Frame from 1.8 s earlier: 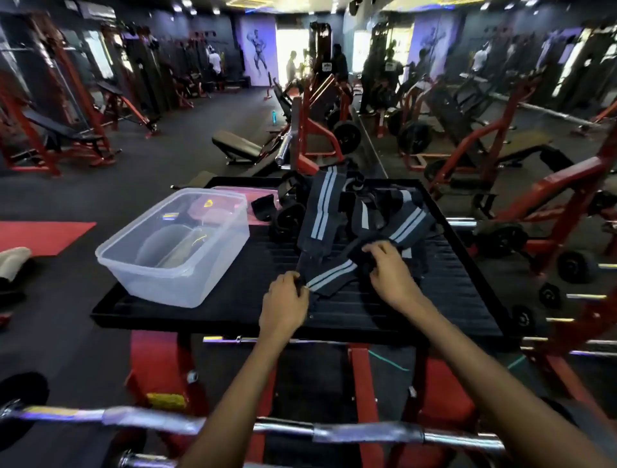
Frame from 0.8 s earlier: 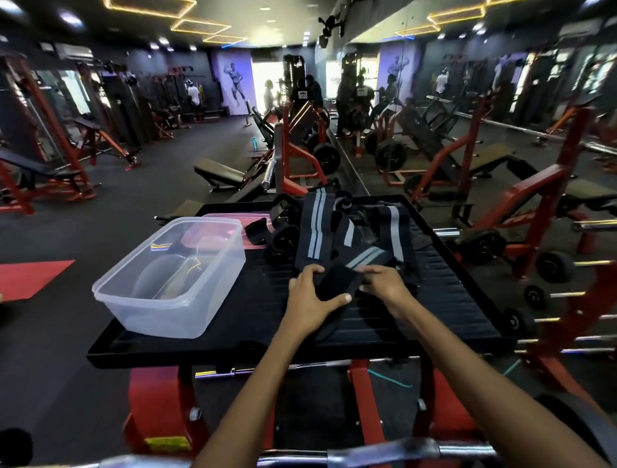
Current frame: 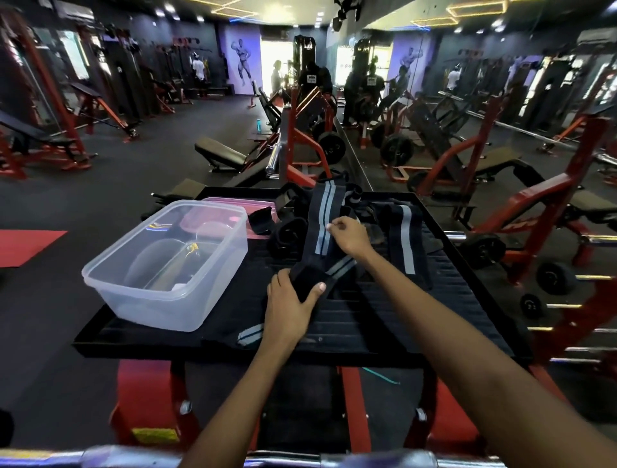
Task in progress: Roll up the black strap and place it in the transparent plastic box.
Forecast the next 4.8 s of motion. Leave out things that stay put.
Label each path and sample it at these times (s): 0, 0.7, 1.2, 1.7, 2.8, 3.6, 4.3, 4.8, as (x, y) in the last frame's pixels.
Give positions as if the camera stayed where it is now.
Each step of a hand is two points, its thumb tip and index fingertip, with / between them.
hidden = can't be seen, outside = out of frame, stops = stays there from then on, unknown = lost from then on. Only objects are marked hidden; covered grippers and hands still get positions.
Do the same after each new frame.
black strap with two grey stripes: (316, 279) (330, 271) (325, 276) (323, 281) (290, 318) (321, 322) (319, 339) (322, 341)
black strap with two grey stripes: (324, 220) (369, 195) (418, 278) (423, 290) stops
left hand: (324, 281)/(291, 267) (330, 292)/(303, 281) (326, 287)/(298, 280) (322, 278)/(311, 281) (274, 277)/(283, 266) (319, 278)/(326, 281) (310, 280)/(305, 267) (311, 281)/(312, 273)
right hand: (331, 225)/(332, 236) (378, 185)/(374, 184) (432, 272)/(433, 277) (357, 271)/(353, 290) (320, 355)/(327, 324) (336, 280)/(342, 254) (327, 277)/(324, 266) (326, 284)/(325, 273)

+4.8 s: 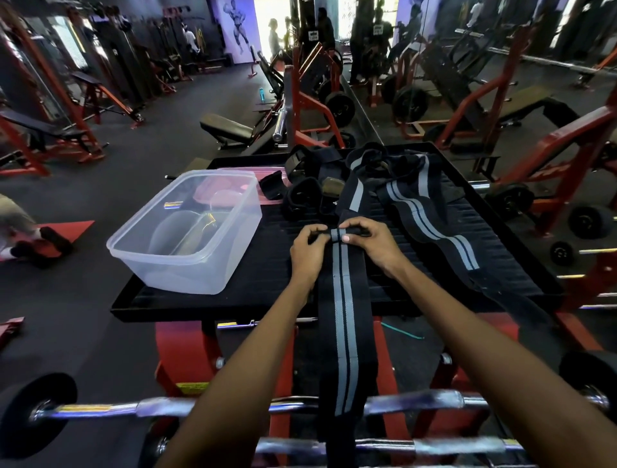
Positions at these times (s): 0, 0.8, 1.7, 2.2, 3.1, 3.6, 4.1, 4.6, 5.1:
black strap with two grey stripes: (342, 294) (337, 287) (334, 274) (339, 269) (339, 258) (338, 254) (336, 251) (335, 246) (334, 243)
left hand: (327, 238)/(327, 230) (330, 234)/(325, 229) (324, 231)/(319, 227) (324, 232)/(319, 226) (326, 231)/(323, 226) (322, 234)/(317, 224) (318, 232)/(323, 228) (317, 229)/(323, 226) (313, 230)/(322, 225)
right hand: (342, 239)/(340, 229) (343, 232)/(340, 227) (343, 229)/(341, 223) (345, 225)/(341, 224) (349, 228)/(346, 221) (346, 228)/(344, 223) (345, 230)/(343, 224) stops

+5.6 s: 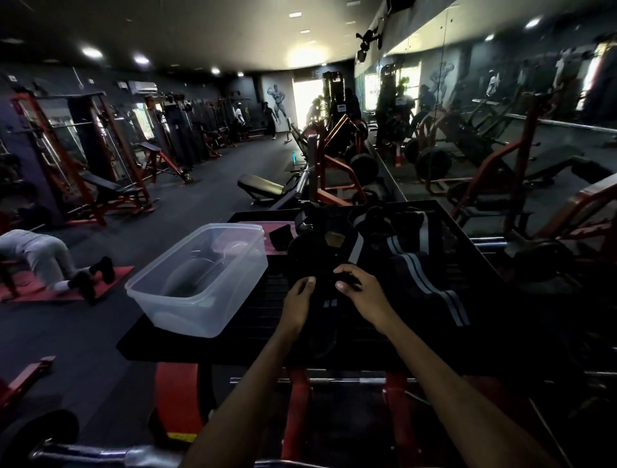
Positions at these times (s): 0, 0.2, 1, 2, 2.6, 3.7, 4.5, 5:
black strap with two grey stripes: (327, 290) (324, 287) (324, 279) (306, 284) (254, 302) (279, 296) (246, 309) (246, 309)
black strap with two grey stripes: (436, 291) (436, 291) (436, 291) (436, 291) (436, 291) (436, 291) (404, 284) (367, 305)
left hand: (313, 280)/(320, 279) (311, 283)/(316, 275) (308, 276)/(314, 266) (289, 290)/(300, 282) (234, 348)/(233, 331) (271, 309)/(268, 289) (349, 289)/(357, 299) (348, 305)/(360, 301)
right hand: (337, 284)/(332, 274) (335, 280)/(331, 276) (332, 279)/(333, 276) (299, 302)/(302, 272) (249, 328)/(258, 294) (284, 318)/(293, 283) (385, 282)/(403, 285) (383, 277)/(388, 290)

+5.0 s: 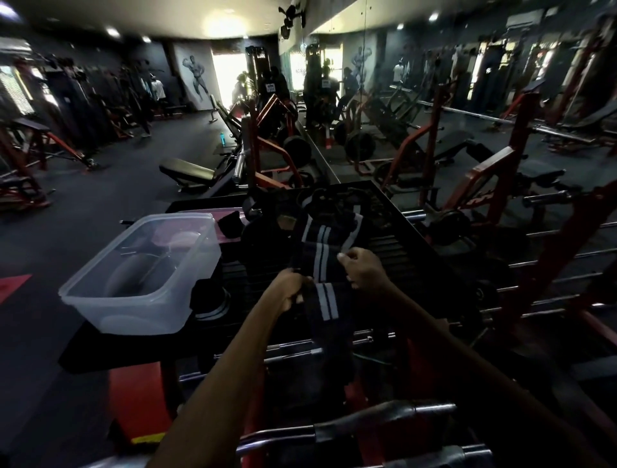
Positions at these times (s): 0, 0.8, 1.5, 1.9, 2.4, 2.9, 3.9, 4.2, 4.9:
black strap with two grey stripes: (324, 280) (314, 285) (277, 292) (292, 311) (303, 300) (298, 311) (293, 314) (292, 310) (288, 309)
left hand: (309, 282)/(318, 277) (302, 255)/(308, 256) (273, 267)/(288, 277) (282, 278)/(295, 281) (278, 254)/(274, 249) (270, 252)/(267, 249) (266, 273)/(264, 260) stops
right hand: (337, 253)/(342, 264) (332, 263)/(326, 248) (374, 251)/(368, 244) (333, 247)/(340, 258) (303, 255)/(293, 243) (298, 246)/(287, 246) (279, 258)/(275, 259) (281, 255)/(275, 256) (276, 259)/(274, 260)

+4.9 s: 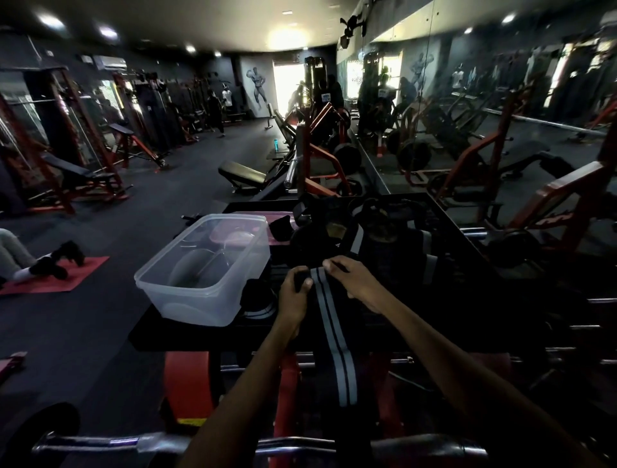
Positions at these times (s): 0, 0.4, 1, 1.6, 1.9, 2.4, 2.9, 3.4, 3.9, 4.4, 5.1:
black strap with two grey stripes: (332, 318) (332, 315) (334, 310) (336, 305) (337, 299) (333, 297) (326, 292) (331, 292) (329, 290) (331, 285) (326, 277)
left hand: (310, 280)/(309, 270) (308, 279)/(308, 268) (313, 277)/(311, 267) (310, 276)/(316, 270) (318, 278)/(319, 269) (315, 278)/(318, 271) (311, 279)/(313, 273) (312, 279)/(317, 274) (316, 278)/(319, 275) (311, 278)/(316, 272) (324, 277)/(318, 262)
right hand: (325, 267)/(322, 268) (327, 266)/(323, 265) (334, 272)/(329, 266) (336, 273)/(331, 267) (341, 273)/(337, 269) (338, 276)/(335, 268) (335, 276)/(332, 266) (338, 274)/(340, 261) (340, 279)/(337, 272) (351, 297)/(331, 272) (333, 264)/(333, 250)

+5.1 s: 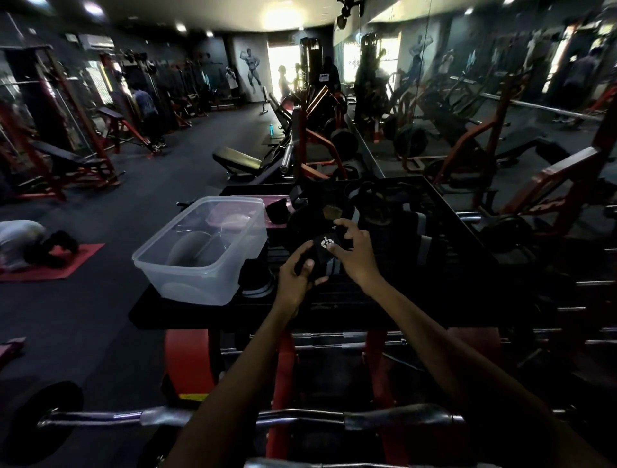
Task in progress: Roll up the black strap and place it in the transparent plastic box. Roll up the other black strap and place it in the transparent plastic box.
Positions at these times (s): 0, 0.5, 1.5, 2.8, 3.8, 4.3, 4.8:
black strap with two grey stripes: (255, 278) (255, 278) (259, 274) (172, 247) (171, 255) (169, 261) (169, 261)
black strap with two grey stripes: (323, 256) (323, 257) (297, 266) (194, 250) (196, 255) stops
left hand: (321, 255)/(315, 242) (306, 254)/(311, 246) (279, 280)/(251, 272) (173, 257)/(181, 245) (183, 247)/(191, 227) (238, 213)/(250, 215) (336, 271)/(324, 263)
right hand: (329, 244)/(330, 230) (325, 245)/(324, 240) (289, 285)/(297, 254) (197, 258)/(204, 248) (179, 254)/(191, 243) (253, 206)/(250, 217) (360, 260)/(362, 254)

